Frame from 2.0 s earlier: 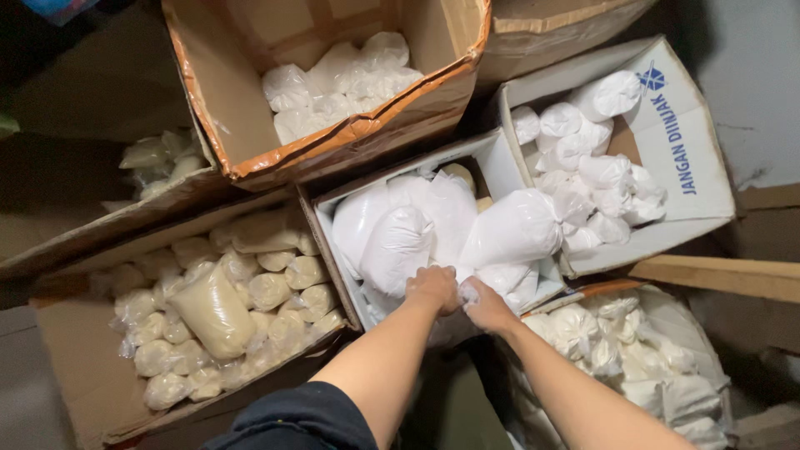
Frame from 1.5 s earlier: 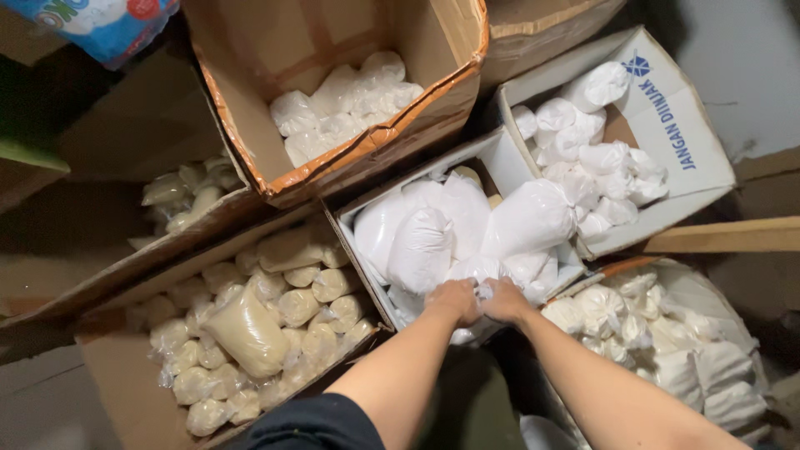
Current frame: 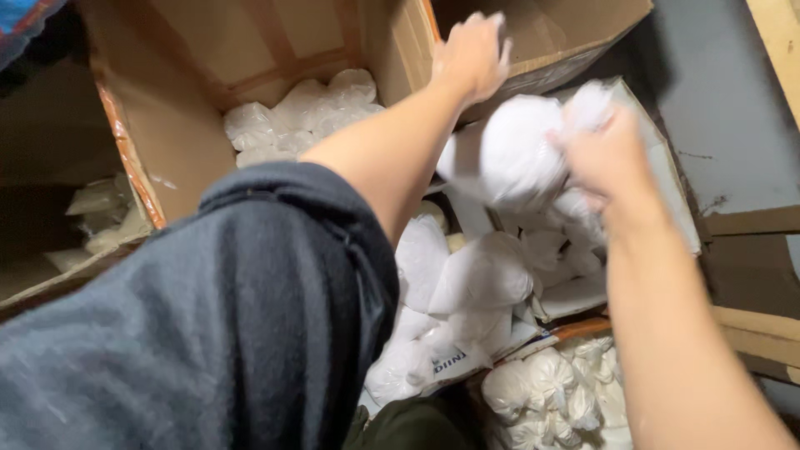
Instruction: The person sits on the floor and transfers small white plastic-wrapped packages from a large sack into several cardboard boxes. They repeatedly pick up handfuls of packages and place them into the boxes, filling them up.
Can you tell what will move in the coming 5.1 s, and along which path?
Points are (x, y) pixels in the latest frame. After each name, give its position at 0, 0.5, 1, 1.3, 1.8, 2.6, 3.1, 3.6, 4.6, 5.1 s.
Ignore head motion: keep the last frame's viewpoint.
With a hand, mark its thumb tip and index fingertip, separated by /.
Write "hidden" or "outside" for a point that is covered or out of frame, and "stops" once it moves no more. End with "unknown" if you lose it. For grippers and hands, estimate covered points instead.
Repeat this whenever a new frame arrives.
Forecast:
white plastic bag of powder: (515, 150) (555, 56) hidden hidden hidden hidden hidden hidden (445, 92) (445, 92)
right hand: (548, 135)/(557, 123) (558, 44)/(567, 30) (474, 57)/(468, 36) (467, 71)/(455, 56) (454, 69)/(449, 75) (470, 71)/(481, 69) (469, 70)/(471, 74) (478, 61)/(479, 61) (459, 202)/(458, 191) (406, 331)/(414, 309)

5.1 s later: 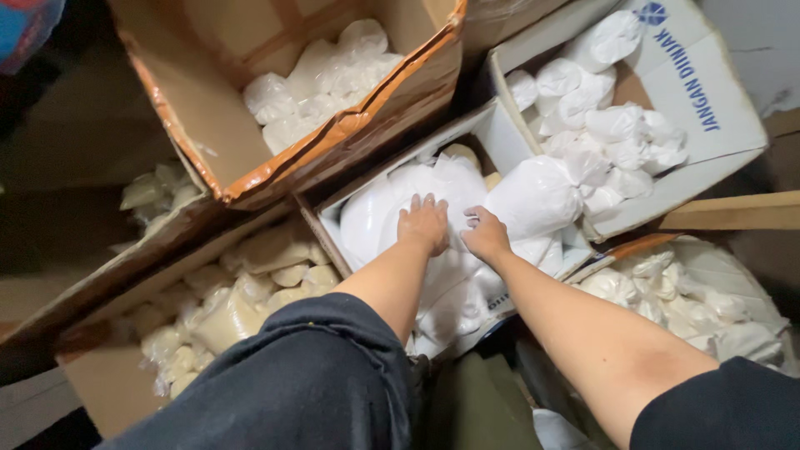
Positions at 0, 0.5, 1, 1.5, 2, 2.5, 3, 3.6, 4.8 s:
white plastic bag of powder: (419, 225) (419, 225) (398, 228) (398, 235) (406, 259) (448, 270) (466, 279) (464, 252) outside
left hand: (439, 231)/(440, 202) (420, 243)/(422, 208) (412, 223)/(412, 215) (406, 235)/(403, 231) (409, 249)/(407, 253) (459, 266)/(443, 271) (465, 239)/(455, 244) (405, 219)/(405, 226) outside
right hand: (463, 232)/(467, 212) (432, 252)/(441, 229) (419, 254)/(429, 240) (424, 261)/(430, 248) (433, 261)/(429, 264) (486, 262)/(462, 275) (506, 259)/(474, 267) (486, 246)/(480, 246) outside

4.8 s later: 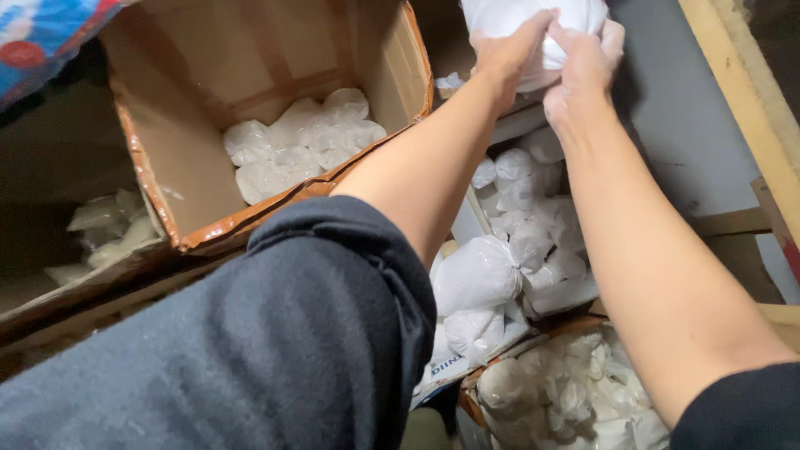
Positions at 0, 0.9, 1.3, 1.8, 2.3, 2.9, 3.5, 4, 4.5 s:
white plastic bag of powder: (531, 27) (497, 66) (497, 69) (500, 76) (496, 75) (490, 75) (486, 93) (486, 93) hidden
left hand: (554, 15)/(477, 32) (515, 77)/(511, 60) (507, 94)/(507, 81) (501, 95)/(501, 91) (490, 82)/(491, 78) (492, 92)/(491, 84) (481, 134)/(484, 104) (453, 214)/(457, 191) (420, 370)/(413, 341)
right hand: (557, 26)/(586, 9) (515, 69)/(545, 39) (510, 80)/(515, 71) (505, 86)/(509, 84) (505, 70)/(512, 69) (494, 83)/(506, 81) (489, 112)/(489, 101) (461, 197)/(463, 188) (429, 356)/(430, 338)

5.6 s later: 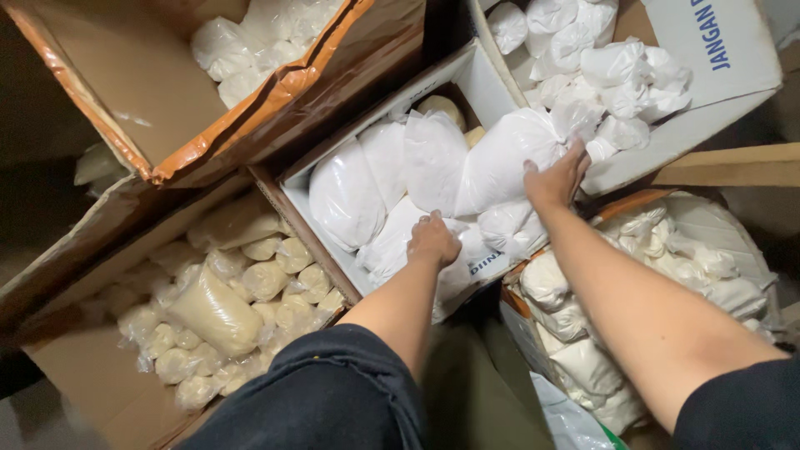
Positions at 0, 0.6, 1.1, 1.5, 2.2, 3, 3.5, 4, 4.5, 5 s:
white plastic bag of powder: (510, 159) (530, 135) (521, 148) (513, 156) (527, 133) (593, 22) (552, 74) (532, 97) stops
left hand: (452, 238)/(437, 218) (527, 156)/(533, 108) (516, 181)/(525, 145) (510, 216)/(514, 167) (526, 188)/(521, 135) (609, 84)/(593, 29) (562, 129)/(547, 94) (532, 146)/(524, 114) (463, 199)/(458, 174) (430, 257)/(415, 234)
right hand: (528, 164)/(579, 135) (521, 152)/(590, 110) (525, 167)/(571, 120) (522, 180)/(557, 138) (532, 147)/(566, 118) (610, 36)/(623, 11) (554, 98)/(550, 91) (521, 114)/(527, 111) (465, 175)/(463, 170) (443, 255)/(454, 244)

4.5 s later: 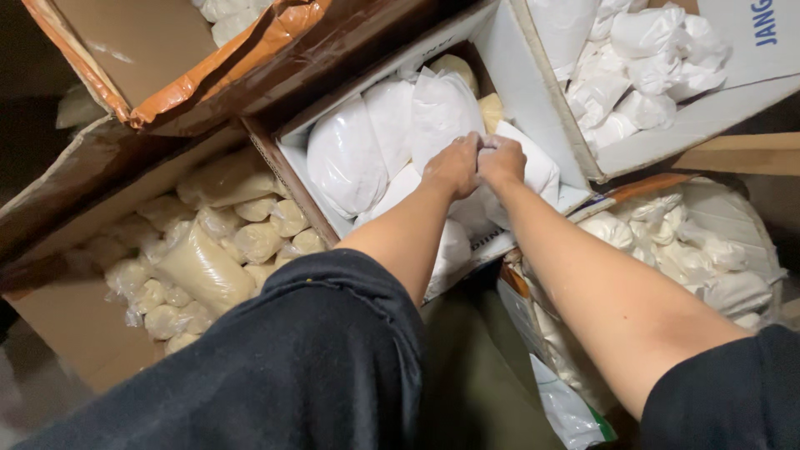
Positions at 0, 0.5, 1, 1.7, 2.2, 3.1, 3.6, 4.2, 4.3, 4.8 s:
white plastic bag of powder: (450, 247) (450, 247) (449, 227) (447, 238) (447, 241) (493, 232) (607, 128) (585, 71) (590, 67) (584, 37)
left hand: (476, 179)/(475, 150) (435, 236)/(421, 210) (440, 258)/(417, 226) (431, 243)/(398, 243) (436, 242)/(414, 247) (459, 207)/(440, 225) (564, 77)/(571, 96) (608, 75)/(587, 62) (602, 80)/(580, 70) (575, 125)/(554, 124)
right hand: (481, 151)/(480, 146) (449, 235)/(461, 224) (444, 256)/(466, 228) (447, 253)/(468, 232) (450, 256)/(470, 239) (507, 225)/(531, 204) (659, 120)/(705, 97) (621, 70)/(605, 74) (616, 77)/(599, 79) (572, 134)/(563, 133)

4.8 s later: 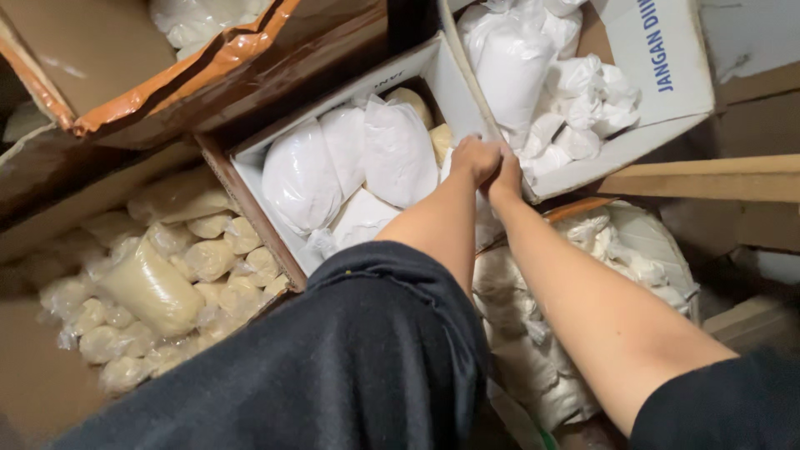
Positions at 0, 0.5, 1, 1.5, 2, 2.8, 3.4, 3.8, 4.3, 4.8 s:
white plastic bag of powder: (300, 179) (300, 179) (300, 179) (287, 160) (289, 155) (298, 179) (355, 172) (464, 122) (527, 85) (508, 28)
left hand: (493, 141)/(477, 141) (414, 204)/(408, 204) (333, 227)/(316, 224) (283, 203)/(266, 215) (283, 200)/(276, 209) (283, 220)/(284, 231) (336, 213)/(339, 229) (459, 138)/(451, 156) (559, 62)/(542, 74) (541, 37)/(527, 27)
right hand: (491, 149)/(485, 149) (435, 213)/(437, 199) (345, 235)/(350, 225) (283, 203)/(283, 208) (279, 202)/(284, 200) (305, 223)/(328, 213) (360, 220)/(384, 209) (488, 156)/(511, 150) (571, 80)/(590, 85) (542, 19)/outside

